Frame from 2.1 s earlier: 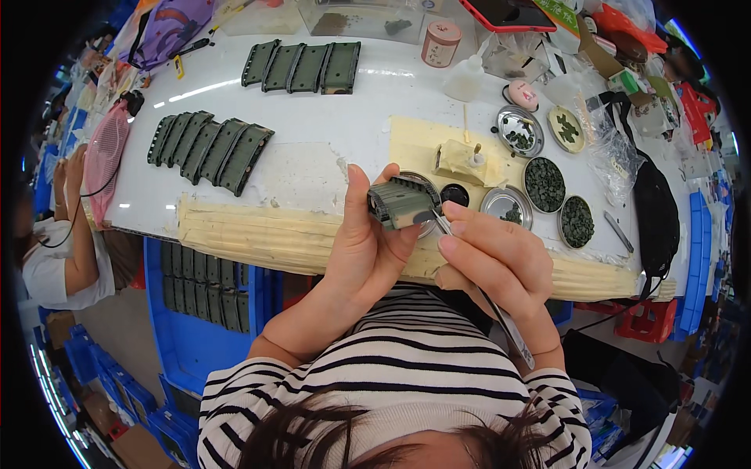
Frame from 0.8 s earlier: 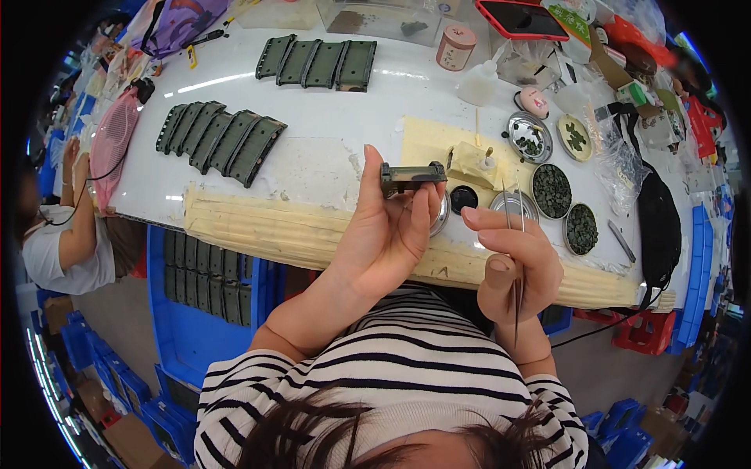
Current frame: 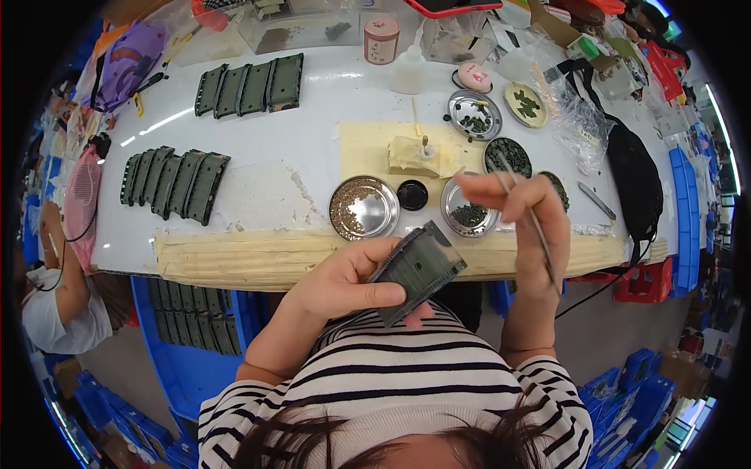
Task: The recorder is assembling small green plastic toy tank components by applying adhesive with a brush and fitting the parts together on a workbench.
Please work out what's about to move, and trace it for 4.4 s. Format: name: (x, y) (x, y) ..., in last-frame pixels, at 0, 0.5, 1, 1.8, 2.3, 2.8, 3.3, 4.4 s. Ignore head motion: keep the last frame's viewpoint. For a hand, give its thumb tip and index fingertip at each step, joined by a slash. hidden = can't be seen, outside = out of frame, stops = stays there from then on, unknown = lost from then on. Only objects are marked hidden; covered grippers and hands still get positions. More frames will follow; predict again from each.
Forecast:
green camouflage toy tank hull: (415, 272) (405, 245) (387, 231) (396, 235) (400, 238) (402, 239) (402, 238) (388, 230)
metal tweezers: (533, 223) (517, 175) (543, 180) (521, 229) (499, 231) (471, 265) (466, 276) (567, 201)
small green plastic wheel: hidden hidden (513, 157) (456, 204) (433, 208) (427, 207) (426, 207) hidden
left hand: (397, 293)/(428, 258) (411, 264)/(413, 208) (396, 247)/(394, 200) (403, 255)/(400, 206) (399, 260)/(401, 214) (403, 260)/(395, 220) (405, 259)/(400, 215) (400, 246)/(395, 200)
right hand: (521, 254)/(502, 206) (513, 168)/(518, 165) (521, 166)/(525, 157) (467, 208)/(466, 196) (446, 216)/(448, 202) (442, 218)/(444, 200) (440, 222)/(439, 201) (557, 189)/(559, 183)

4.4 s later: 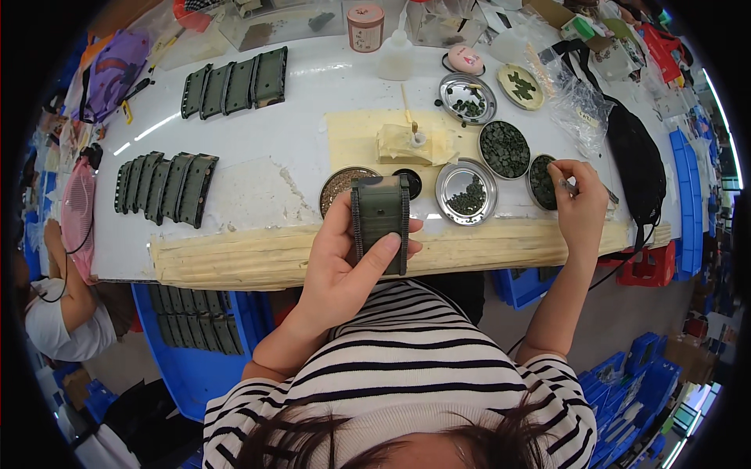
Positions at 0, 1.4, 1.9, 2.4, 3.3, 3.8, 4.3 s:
green camouflage toy tank hull: (380, 223) (372, 222) (367, 224) (375, 225) (381, 221) (400, 231) (400, 234)
metal tweezers: (568, 185) (562, 182) (571, 190) (527, 230) (449, 280) (452, 261) (452, 263)
small green plastic wheel: hidden hidden (552, 168) (463, 200) (398, 228) (403, 196) (403, 200)
left hand: (393, 239)/(386, 191) (384, 236)/(377, 189) (380, 237)/(373, 189) (387, 236)/(393, 202) (384, 229)/(397, 223) (405, 249)/(393, 175) (403, 247)/(397, 179)
right hand: (557, 173)/(559, 167) (562, 174)/(569, 173) (558, 178)/(562, 172) (469, 205)/(474, 191) (413, 231)/(412, 218) (418, 208)/(422, 189) (419, 213)/(418, 193)

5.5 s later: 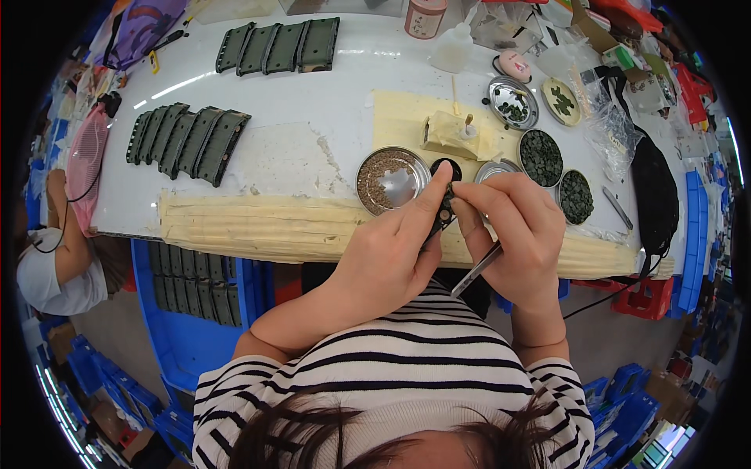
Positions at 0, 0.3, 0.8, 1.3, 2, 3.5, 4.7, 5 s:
green camouflage toy tank hull: (441, 215) (446, 212) (447, 213) (446, 213) (444, 217) (416, 207) (412, 232) (411, 232)
metal tweezers: (483, 261) (495, 257) (485, 255) (478, 263) (500, 268) (529, 176) (547, 203) (546, 203)
thin glue applicator brush: (468, 121) (468, 121) (468, 121) (468, 121) (468, 121) (468, 121) (468, 164) (467, 164)
left hand: (429, 240)/(447, 164) (423, 241)/(446, 165) (427, 240)/(452, 167) (427, 243)/(447, 168) (434, 243)/(446, 164) (420, 226)/(429, 179) (390, 184)/(443, 178) (390, 184)/(443, 178)
right hand: (464, 208)/(467, 188) (464, 207)/(471, 193) (471, 212)/(472, 187) (468, 210)/(471, 193) (460, 214)/(468, 190) (497, 136)/(500, 121) (492, 162)/(483, 149) (487, 161)/(480, 150)

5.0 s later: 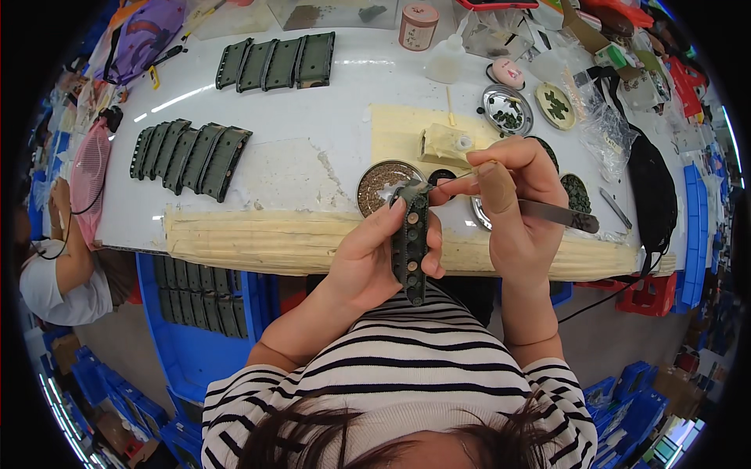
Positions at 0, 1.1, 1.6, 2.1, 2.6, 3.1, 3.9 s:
green camouflage toy tank hull: (412, 243) (409, 222) (408, 223) (416, 210) (400, 217) (417, 232) (414, 238)
metal tweezers: (540, 210) (529, 223) (526, 218) (544, 194) (489, 175) (529, 254) (488, 255)
thin glue applicator brush: (462, 176) (477, 181) (467, 185) (489, 152) (464, 133) stops
left hand: (390, 196)/(441, 188) (429, 237)/(405, 184) (428, 237)/(405, 186) (418, 228)/(409, 178) (347, 184)/(418, 181) (380, 202)/(440, 209) (381, 212)/(434, 222)
right hand: (482, 172)/(475, 162) (484, 174)/(480, 166) (482, 172)/(476, 172) (504, 144)/(503, 139) (471, 142)/(474, 129) (494, 274)/(493, 210) (432, 257)/(438, 223)

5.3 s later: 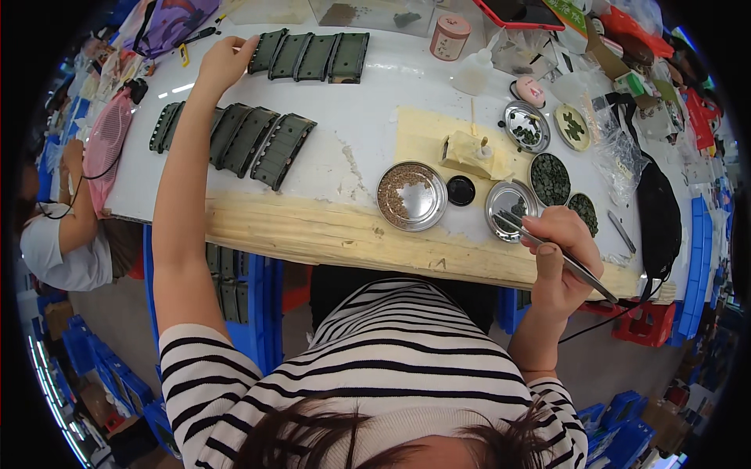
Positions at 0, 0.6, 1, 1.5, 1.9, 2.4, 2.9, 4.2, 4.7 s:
green camouflage toy tank hull: (265, 52) (381, 163) (478, 226) (397, 189) (430, 199) (452, 212) (456, 222) (460, 223) (413, 188)
metal tweezers: (554, 253) (507, 224) (523, 263) (544, 234) (544, 229) (543, 252) (530, 249) (521, 251) (533, 212)
tiny green plastic fitting: hidden hidden hidden hidden (500, 213) (472, 223) (452, 222) (447, 220) (479, 196)
left hand: (255, 40)/(241, 46) (349, 145)/(346, 140) (372, 235)/(434, 181) (365, 191)/(378, 167) (410, 213)/(404, 168) (446, 226)/(453, 225) (431, 202)/(444, 232) (424, 200)/(440, 225) (400, 207)/(393, 151)
right hand: (531, 241)/(529, 220) (437, 246)/(481, 218) (435, 280)/(494, 265) (532, 221)/(537, 200) (514, 219)/(516, 214) (502, 236)/(499, 228) (487, 241)/(480, 223) (478, 239)/(469, 224) (507, 195)/(491, 193)

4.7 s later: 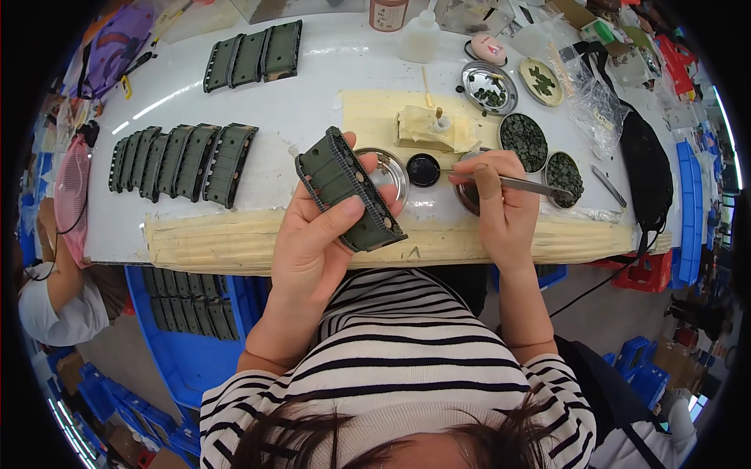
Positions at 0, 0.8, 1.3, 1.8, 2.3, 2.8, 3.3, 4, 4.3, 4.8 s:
metal tweezers: (509, 182) (496, 186) (499, 220) (495, 221) (494, 229) (493, 227) (489, 241) (486, 270) (484, 271) (482, 277)
tiny green plastic fitting: (446, 172) (429, 169) (404, 198) (400, 197) (401, 197) (401, 195) (401, 197) hidden hidden hidden
left hand: (355, 203)/(342, 140) (320, 190)/(323, 151) (342, 185)/(347, 155) (342, 185)/(348, 156) (342, 185)/(351, 153) (343, 184)/(352, 152) (343, 184)/(345, 154) (342, 188)/(352, 150) (343, 190)/(353, 152) (350, 193)/(356, 155)
right hand: (477, 167)/(460, 167) (459, 171)/(448, 171) (467, 208)/(435, 202) (454, 212)/(431, 202) (445, 216)/(428, 203) (444, 217)/(430, 202) (440, 225)/(431, 211) (436, 256)/(431, 229) (429, 262)/(429, 230) (441, 247)/(434, 224)

